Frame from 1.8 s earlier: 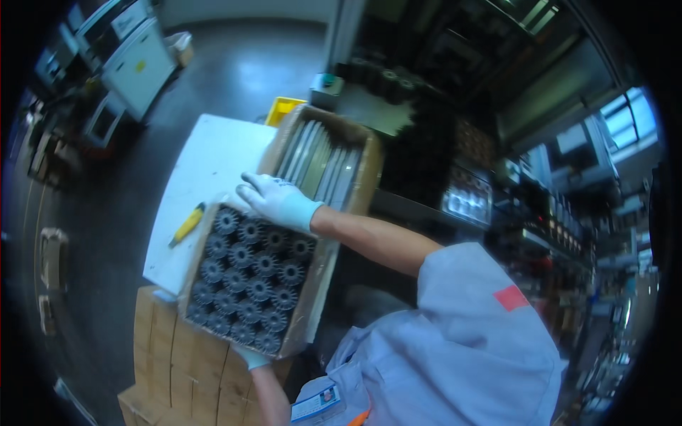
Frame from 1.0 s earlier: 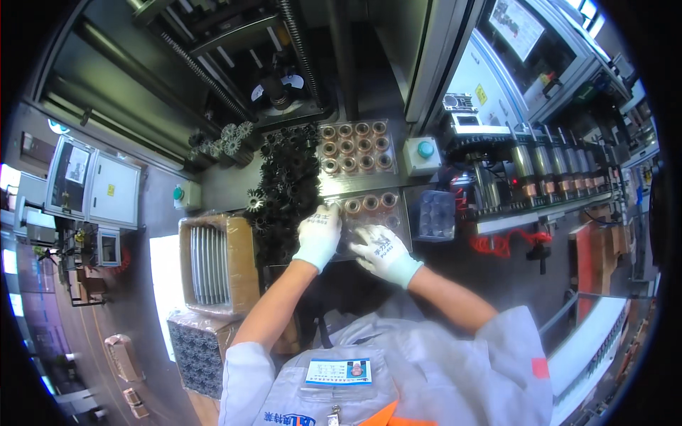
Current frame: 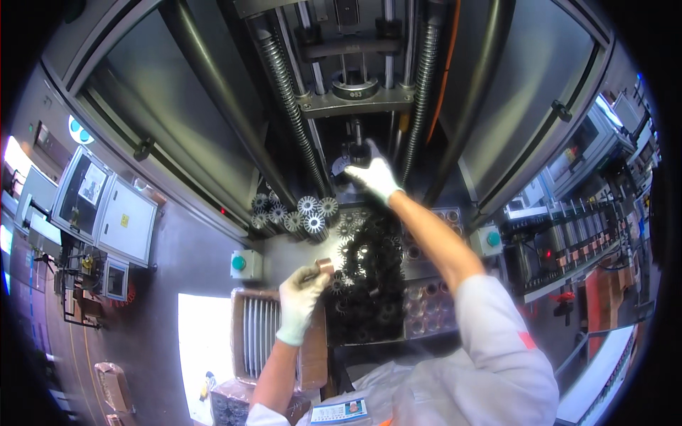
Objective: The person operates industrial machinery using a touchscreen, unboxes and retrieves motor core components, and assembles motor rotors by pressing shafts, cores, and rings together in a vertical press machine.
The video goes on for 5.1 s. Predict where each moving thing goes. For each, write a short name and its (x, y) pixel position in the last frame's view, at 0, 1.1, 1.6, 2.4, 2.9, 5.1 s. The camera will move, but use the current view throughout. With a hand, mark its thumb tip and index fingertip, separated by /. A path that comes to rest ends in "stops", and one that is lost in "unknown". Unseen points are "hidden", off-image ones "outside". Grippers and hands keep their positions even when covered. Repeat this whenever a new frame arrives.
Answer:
copper commutator ring: (325, 266) hidden (361, 174) (362, 175) hidden hidden
assembled rotor with shaft: (359, 155) (538, 247) hidden hidden hidden hidden
slotted steel rotor core: hidden hidden hidden hidden (281, 225) (358, 155)
left hand: (325, 274)/(322, 269) (357, 174)/(351, 169) (359, 197)/(358, 174) (263, 259)/(259, 243) (296, 236)/(293, 222) (289, 314)/(278, 305)
right hand: (349, 169)/(368, 145) (528, 244)/(541, 237) (508, 269)/(511, 251) (402, 265)/(398, 259) (403, 256)/(396, 250) (395, 234)/(385, 218)

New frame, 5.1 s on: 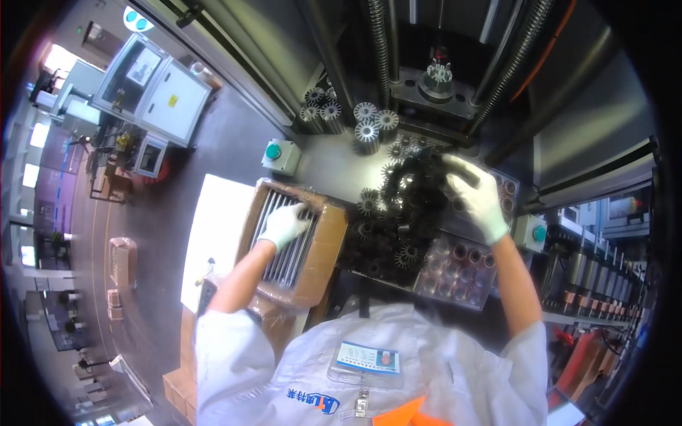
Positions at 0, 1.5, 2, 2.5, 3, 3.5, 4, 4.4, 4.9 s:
copper commutator ring: (459, 252) (459, 252) (459, 252) (457, 251) (421, 279) (375, 310) (268, 368) (274, 364) (268, 346)
steel shaft: (302, 216) outside (446, 14) hidden hidden hidden hidden hidden hidden
bunch of slotted steel rotor cores: hidden hidden hidden hidden hidden hidden (238, 308) (238, 305) (220, 278)
left hand: (310, 222)/(303, 209) (452, 12)/(449, 14) (464, 9)/(433, 8) (448, 266)/(450, 251) (447, 254)/(444, 245) (375, 321)/(375, 312) (271, 373)/(269, 367) (278, 370)/(275, 365) (272, 352)/(269, 347)
right hand: (449, 178)/(444, 158) (503, 243)/(502, 228) (543, 259)/(554, 239) (526, 251)/(530, 233) (463, 290)/(463, 277) (398, 291)/(386, 280) (251, 310)/(246, 315) (256, 309)/(248, 309) (237, 297)/(227, 282)

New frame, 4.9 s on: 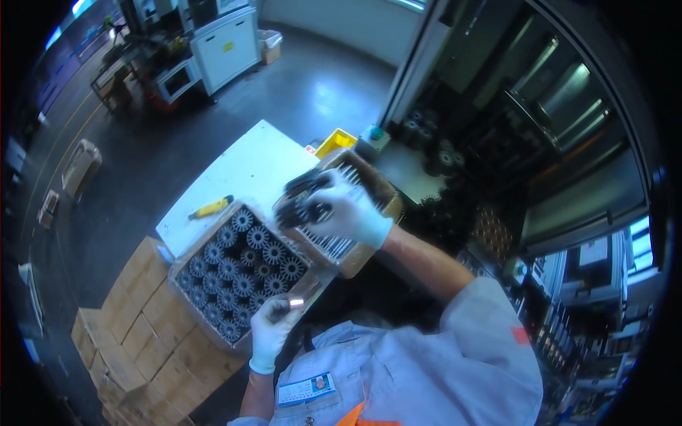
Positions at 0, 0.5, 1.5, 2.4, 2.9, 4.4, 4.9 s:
copper commutator ring: (296, 304) (304, 302) (276, 329) (390, 291) (409, 257) (471, 175) hidden
assembled rotor with shaft: hidden hidden hidden hidden (492, 155) (495, 157) (538, 294)
bunch of slotted steel rotor cores: (303, 200) (406, 156) hidden hidden hidden hidden hidden
bunch of slotted steel rotor cores: hidden hidden (268, 238) (415, 166) (417, 150) (417, 150) hidden
left hand: (299, 312)/(295, 307) (305, 312)/(302, 307) (283, 337)/(277, 334) (381, 303)/(379, 295) (400, 270)/(396, 263) (458, 179)/(452, 177) (477, 163)/(475, 159)
right hand: (311, 229)/(309, 208) (397, 169)/(402, 157) (291, 250)/(278, 250) (402, 180)/(405, 172) (432, 163)/(435, 151) (488, 141)/(492, 144) (529, 290)/(534, 296)

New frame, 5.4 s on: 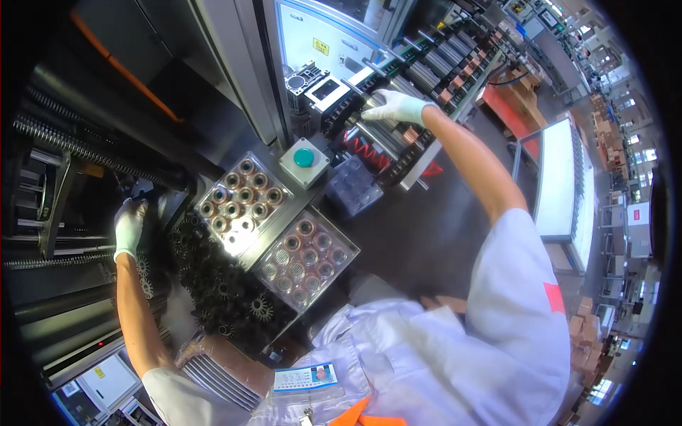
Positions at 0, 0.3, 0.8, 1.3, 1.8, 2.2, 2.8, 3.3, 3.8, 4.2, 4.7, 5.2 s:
assembled rotor with shaft: (388, 115) (367, 125) (367, 125) hidden hidden hidden hidden hidden hidden hidden hidden hidden
slotted steel rotor core: (153, 345) (153, 345) (153, 345) (153, 345) (157, 343) (159, 349) (114, 279) (92, 193) (114, 211) (117, 206) stops
black plastic star-shaped end insulator: (261, 309) (261, 309) (261, 309) (261, 309) (239, 286) (115, 213) (118, 204) hidden hidden hidden hidden hidden
black plastic star-shaped end insulator: hidden hidden hidden hidden hidden hidden hidden (204, 322) (203, 314) (202, 309) (154, 229) (114, 180)
steel shaft: hidden hidden hidden hidden hidden hidden hidden hidden hidden (222, 369) (226, 357) (236, 379)
left hand: (143, 204)/(137, 202) (155, 196)/(141, 201) (154, 222)/(142, 207) (146, 349)/(137, 343) (168, 347)/(155, 345) (172, 357)/(158, 359) (127, 289)/(112, 295) (102, 195)/(88, 195) (123, 217)/(108, 208) (215, 358)/(207, 351) (222, 348)/(212, 346) (244, 379)/(243, 374)
right hand: (364, 119)/(377, 92) (367, 136)/(362, 109) (269, 264)/(252, 247) (247, 281)/(239, 276) (251, 289)/(233, 285) (122, 212)/(111, 204) (126, 196)/(119, 179) (239, 248)/(231, 239) (210, 325)/(193, 319) (210, 315)/(206, 309) (161, 244)/(148, 234) (118, 176)/(111, 174)

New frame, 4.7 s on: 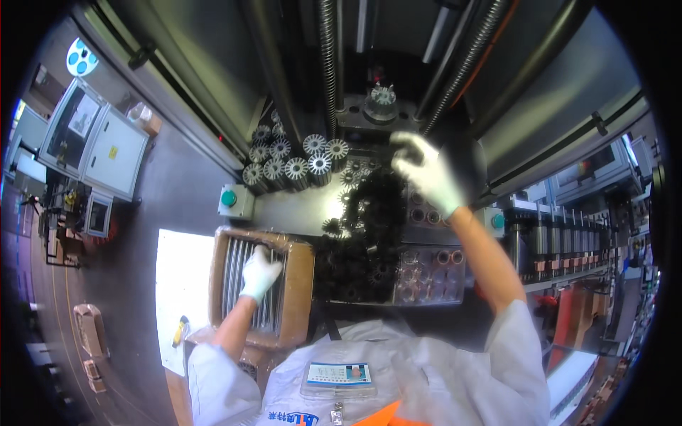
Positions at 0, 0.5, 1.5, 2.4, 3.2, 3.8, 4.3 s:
copper commutator ring: (443, 258) (443, 258) (443, 258) (438, 255) (386, 328) outside (211, 425)
black plastic star-shaped end insulator: (403, 149) (383, 83) hidden hidden hidden hidden hidden
steel shaft: (269, 272) (255, 295) (390, 15) hidden hidden hidden hidden
bunch of slotted steel rotor cores: hidden hidden hidden hidden hidden (224, 378) (206, 384)
left hand: (276, 264)/(267, 253) (267, 302)/(265, 298) (402, 14)/(405, 20) (430, 273)/(432, 259) (390, 332)/(387, 323) outside/(264, 425) (218, 423)/(214, 420)
right hand: (397, 162)/(393, 145) (393, 87)/(383, 78) (481, 273)/(478, 261) (483, 239)/(483, 225) (404, 299)/(393, 291) (240, 370)/(235, 379) (224, 391)/(210, 382)

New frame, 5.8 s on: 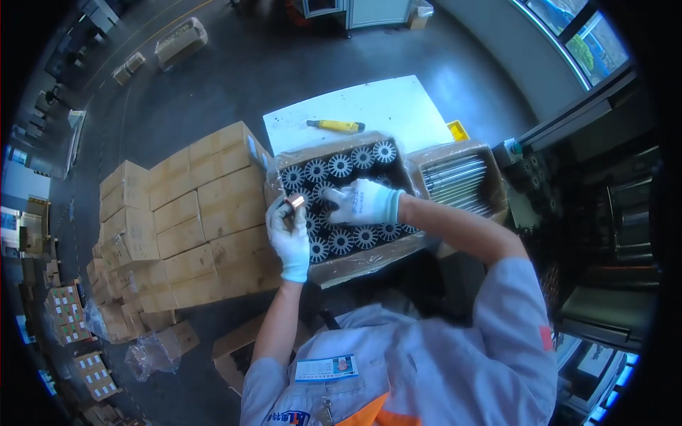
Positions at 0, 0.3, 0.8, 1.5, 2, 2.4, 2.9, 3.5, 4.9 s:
copper commutator ring: (296, 201) (302, 194) (376, 186) (508, 263) (517, 247) (525, 246) (565, 225) hidden hidden
assembled rotor with shaft: hidden hidden hidden (582, 227) (578, 225) (584, 222) (590, 240) (538, 379) (556, 367)
bunch of slotted steel rotor cores: (328, 202) (339, 194) (514, 183) (551, 205) (551, 205) (551, 205) hidden hidden hidden
left hand: (301, 208)/(296, 202) (303, 201)/(297, 196) (380, 194)/(377, 187) (505, 268)/(506, 259) (516, 246)/(515, 244) (525, 246)/(523, 243) (564, 226)/(563, 223) (563, 219)/(563, 212) (523, 194)/(534, 188)
right hand: (345, 220)/(331, 216) (348, 219)/(336, 210) (492, 194)/(504, 180) (553, 213)/(560, 207) (570, 215)/(579, 233) (580, 214)/(585, 224) (577, 235)/(580, 236) (534, 372)/(533, 381) (522, 287)/(526, 282)

